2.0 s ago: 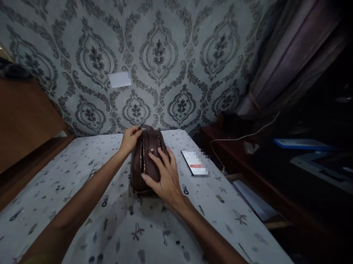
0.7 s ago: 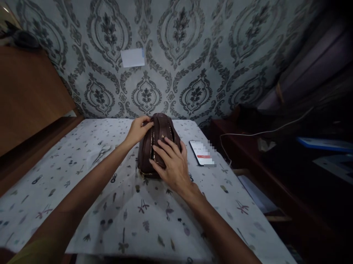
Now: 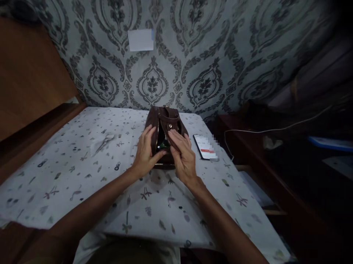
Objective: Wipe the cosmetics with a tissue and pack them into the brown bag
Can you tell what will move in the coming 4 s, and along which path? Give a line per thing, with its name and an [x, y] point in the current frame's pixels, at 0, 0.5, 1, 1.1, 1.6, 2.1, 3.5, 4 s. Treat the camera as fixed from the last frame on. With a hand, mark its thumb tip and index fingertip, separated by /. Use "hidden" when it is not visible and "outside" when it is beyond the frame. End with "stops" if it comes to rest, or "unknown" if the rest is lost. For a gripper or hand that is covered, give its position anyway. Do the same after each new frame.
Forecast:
left hand: [166, 150]/[157, 127] [163, 149]/[169, 144] [161, 146]/[164, 140] [158, 144]/[163, 138] [157, 151]/[160, 135] [158, 120]/[160, 112] [179, 112]/[177, 114] [180, 112]/[175, 114]
right hand: [172, 145]/[166, 131] [176, 144]/[170, 129] [170, 149]/[162, 135] [168, 152]/[160, 140] [158, 146]/[159, 131] [158, 145]/[158, 133] [157, 146]/[164, 130] [161, 145]/[165, 131]

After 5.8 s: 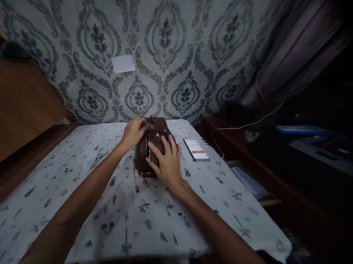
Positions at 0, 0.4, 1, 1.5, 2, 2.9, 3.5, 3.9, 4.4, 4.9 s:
left hand: [144, 126]/[148, 128] [146, 129]/[148, 131] [165, 131]/[165, 129] [166, 127]/[163, 130] [168, 134]/[168, 136] [146, 132]/[148, 135] [147, 139]/[148, 141] [145, 143]/[149, 145] [147, 148]/[149, 149] [166, 140]/[167, 139]
right hand: [148, 157]/[148, 143] [148, 157]/[148, 143] [156, 160]/[165, 143] [153, 161]/[163, 142] [153, 162]/[163, 142] [154, 160]/[149, 148] [153, 157]/[149, 146] [153, 161]/[151, 149] [155, 161]/[157, 151] [165, 155]/[175, 140]

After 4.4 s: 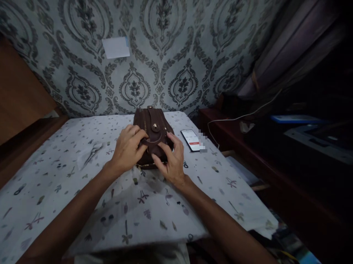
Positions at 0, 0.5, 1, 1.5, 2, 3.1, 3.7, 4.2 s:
left hand: [146, 139]/[148, 141] [165, 131]/[166, 130] [165, 129]/[165, 132] [167, 144]/[170, 148] [146, 133]/[146, 135] [146, 157]/[152, 157] [163, 151]/[170, 139] [169, 141]/[167, 139]
right hand: [154, 153]/[156, 142] [165, 146]/[174, 131] [159, 148]/[176, 130] [159, 147]/[174, 129] [154, 149]/[175, 128] [156, 149]/[173, 129] [161, 150]/[174, 128] [160, 152]/[174, 127]

